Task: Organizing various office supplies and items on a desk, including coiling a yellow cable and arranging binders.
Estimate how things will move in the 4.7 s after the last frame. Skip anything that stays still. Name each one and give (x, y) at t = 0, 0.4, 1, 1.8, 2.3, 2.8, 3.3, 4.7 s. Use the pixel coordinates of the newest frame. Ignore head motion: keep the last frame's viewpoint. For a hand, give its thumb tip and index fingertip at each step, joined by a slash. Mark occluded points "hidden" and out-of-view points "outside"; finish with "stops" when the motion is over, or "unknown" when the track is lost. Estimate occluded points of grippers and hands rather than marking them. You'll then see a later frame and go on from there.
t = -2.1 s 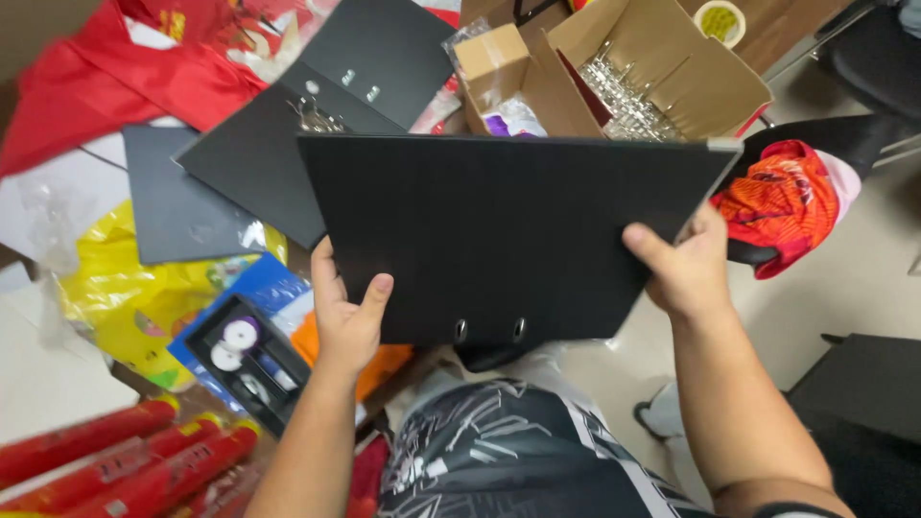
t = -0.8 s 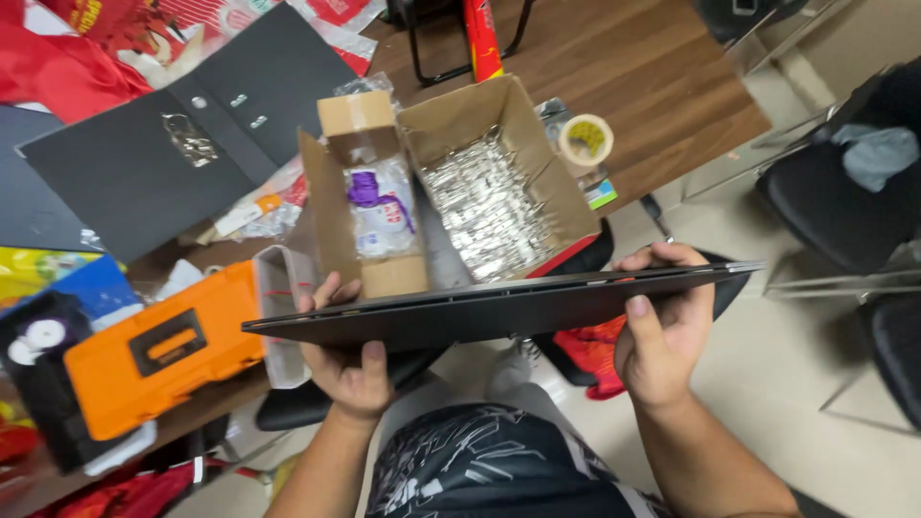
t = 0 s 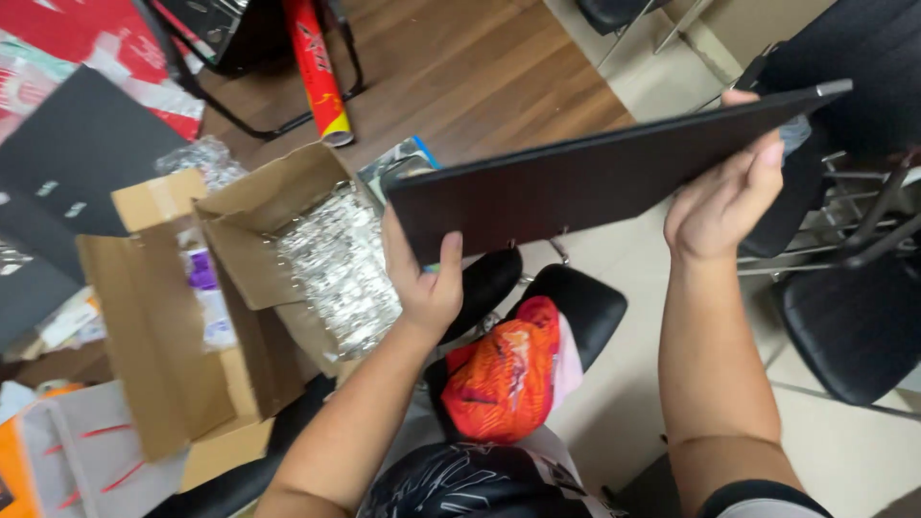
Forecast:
black lever arch binder: (590, 180) (571, 79) (515, 56) (510, 52) (508, 43) stops
black lever arch binder: (58, 194) (58, 194) (58, 194) (58, 194) (58, 194) (58, 194) (58, 194) (93, 241)
left hand: (452, 233)/(400, 190) (500, 128)/(458, 95) (475, 110)/(427, 79) (467, 116)/(422, 92) (519, 224)/(504, 191) (353, 414)/(340, 386) outside outside
right hand: (786, 148)/(734, 105) (689, 11)/outside outside outside (585, 149)/(556, 129) (443, 319)/(422, 273) (256, 421)/(242, 374) (26, 356)/(28, 329)

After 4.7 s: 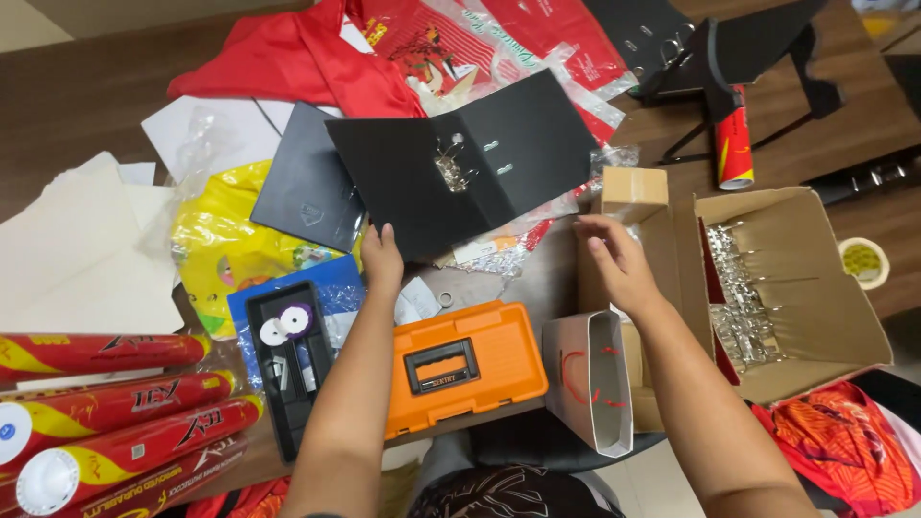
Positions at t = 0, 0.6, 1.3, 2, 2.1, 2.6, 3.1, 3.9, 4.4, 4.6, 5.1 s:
black lever arch binder: (468, 161) (415, 176) (443, 189) (502, 252) (505, 253) (464, 261) (488, 259) (511, 249) (580, 215) (564, 241) (650, 366)
left hand: (388, 224)/(389, 220) (306, 362)/(317, 344) (437, 500)/(392, 437) (535, 464)/(476, 427) (542, 467)/(485, 432) (509, 458)/(507, 431) (564, 468)/(518, 439) (406, 407)/(416, 347) (525, 393)/(488, 329) (517, 401)/(450, 330) (584, 441)/(551, 380)
right hand: (590, 241)/(583, 220) (589, 190)/(573, 213) (643, 258)/(616, 215) (610, 410)/(558, 343) (601, 395)/(557, 337) (564, 417)/(567, 342) (538, 428)/(557, 357) (703, 282)/(663, 250) (772, 338)/(704, 276) (915, 327)/(866, 238) (842, 393)/(825, 351)

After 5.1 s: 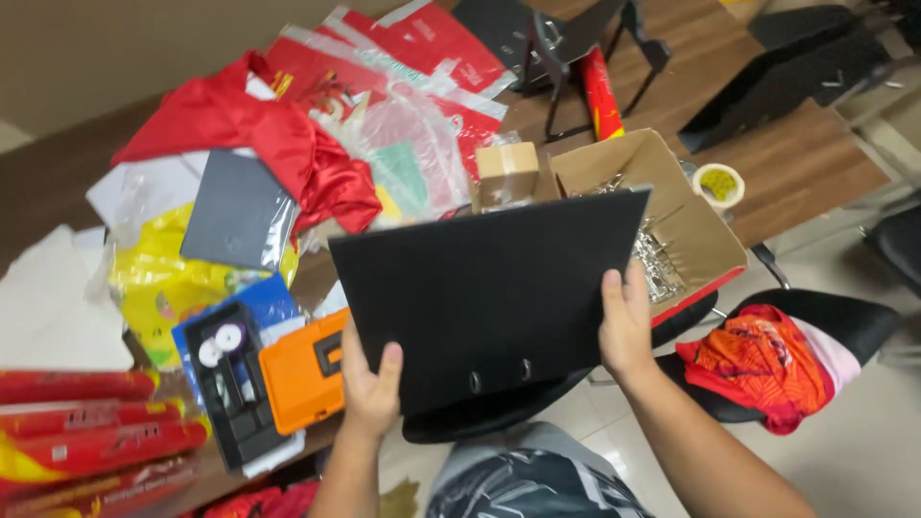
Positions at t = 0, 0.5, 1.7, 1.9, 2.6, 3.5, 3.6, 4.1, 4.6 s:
black lever arch binder: (492, 295) (606, 293) (905, 175) (867, 153) (778, 118) (791, 104) (786, 107) (779, 116) (779, 116)
left hand: (396, 343)/(368, 301) (477, 321)/(456, 276) (767, 214)/(743, 176) (764, 194)/(733, 163) (731, 150)/(687, 137) (739, 156)/(692, 136) (738, 156)/(691, 135) (788, 218)/(739, 190) (749, 319)/(729, 283)
right hand: (614, 268)/(606, 242) (744, 290)/(732, 264) outside outside/(916, 155) (835, 105)/(805, 104) (842, 92)/(817, 88) (836, 100)/(813, 96) (842, 138)/(846, 132) (769, 247)/(770, 225)

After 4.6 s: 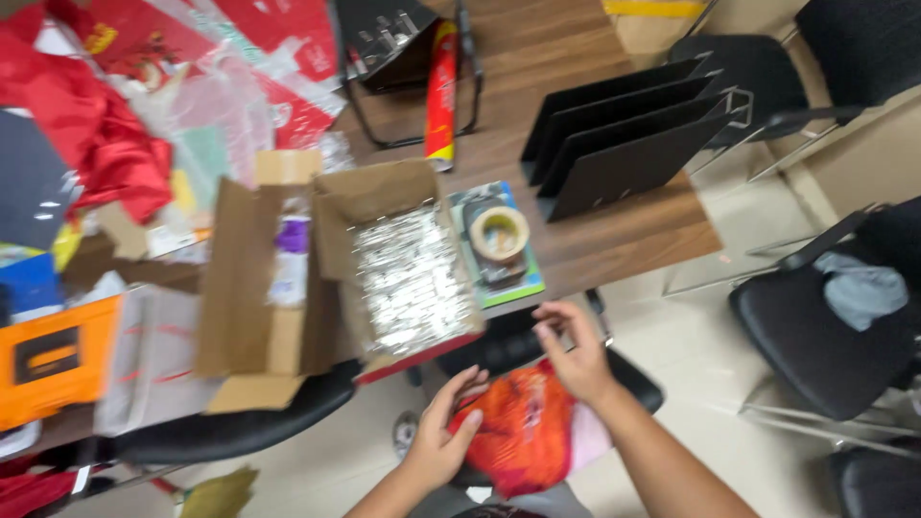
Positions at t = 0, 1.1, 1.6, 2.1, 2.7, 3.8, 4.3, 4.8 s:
black lever arch binder: (386, 40) (386, 40) (386, 40) (386, 40) (387, 27) (291, 62) (151, 184) (91, 272)
left hand: (478, 416)/(473, 371) (258, 368)/(259, 333) (246, 251)/(251, 217) (317, 126)/(319, 100) (328, 119)/(333, 99) (166, 95)/(212, 85) (77, 273)/(86, 248) (43, 382)/(75, 370)
right hand: (542, 330)/(546, 307) (363, 314)/(362, 294) (352, 237)/(351, 221) (415, 101)/(436, 93) (409, 70)/(416, 35) (408, 193)/(438, 143) (305, 296)/(325, 252) (131, 405)/(111, 383)

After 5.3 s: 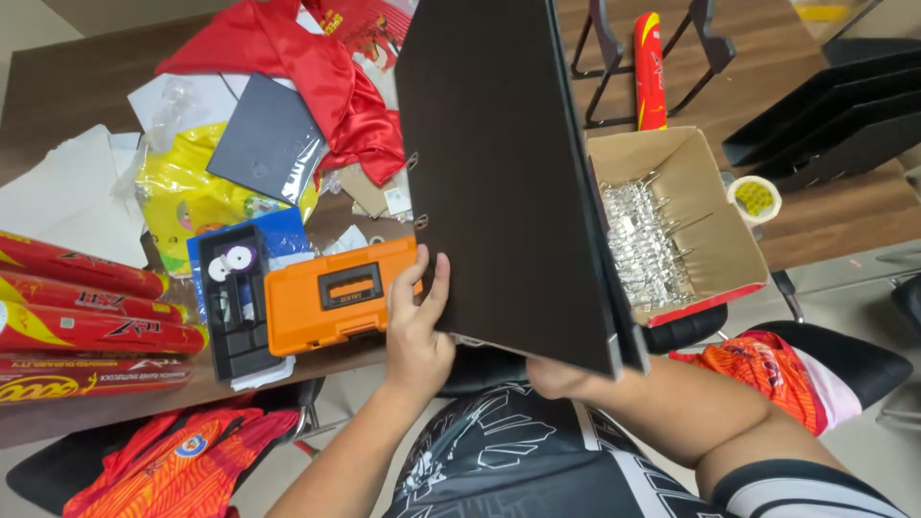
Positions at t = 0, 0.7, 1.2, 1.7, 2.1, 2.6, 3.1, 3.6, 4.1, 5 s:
black lever arch binder: (511, 187) (623, 181) (591, 141) (583, 177) (845, 221) outside outside outside outside (910, 143)
left hand: (436, 325)/(447, 258) (493, 276)/(438, 219) (502, 299)/(473, 230) (483, 302)/(468, 270) (477, 282)/(513, 228) (801, 405)/(753, 321) (806, 340)/(771, 283) (906, 309)/(886, 272) (878, 255)/(849, 229) (762, 217)/(742, 194)
right hand: (546, 320)/(520, 315) (592, 306)/(556, 287) (606, 262)/(578, 248) (704, 277)/(660, 230) (911, 360)/(876, 303) outside outside outside outside outside/(884, 138)

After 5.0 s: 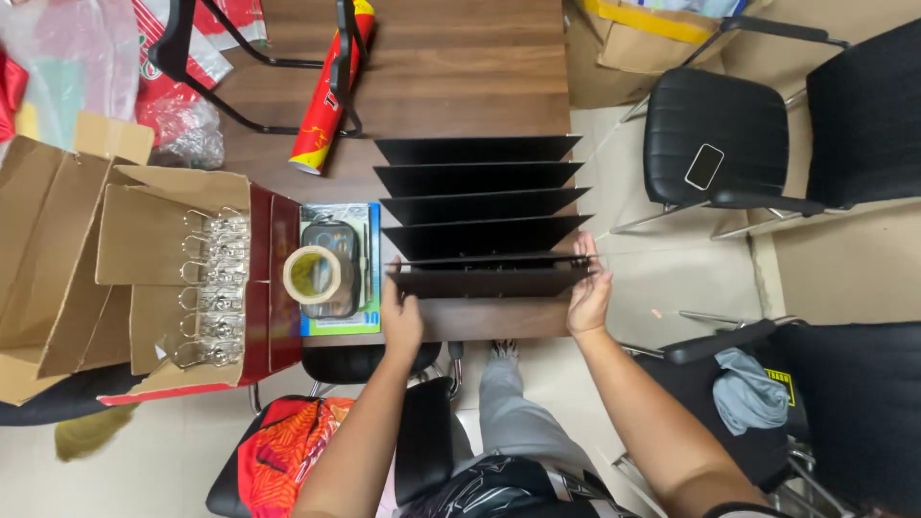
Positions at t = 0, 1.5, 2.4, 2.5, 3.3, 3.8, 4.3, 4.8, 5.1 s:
black lever arch binder: (489, 276) (483, 224) (477, 199) (480, 196) (494, 173) stops
cardboard box of metal binder mechanisms: (204, 285) (204, 285) (204, 285) (204, 285) (204, 285) (204, 285) (204, 285) (189, 289) (160, 305)
left hand: (412, 294)/(399, 260) (391, 225)/(399, 208) (378, 203)/(394, 193) (373, 213)/(385, 200) (377, 428)/(383, 404) (313, 486)/(315, 460) (77, 419)/(98, 399) (164, 348)/(164, 309) (124, 364)/(125, 322)
right hand: (611, 268)/(586, 233) (583, 216)/(562, 209) (575, 193)/(555, 182) (580, 194)/(558, 181) (484, 343)/(485, 327) (431, 330)/(430, 317) (293, 338)/(296, 317) (228, 355)/(240, 301) (222, 370)/(220, 317)

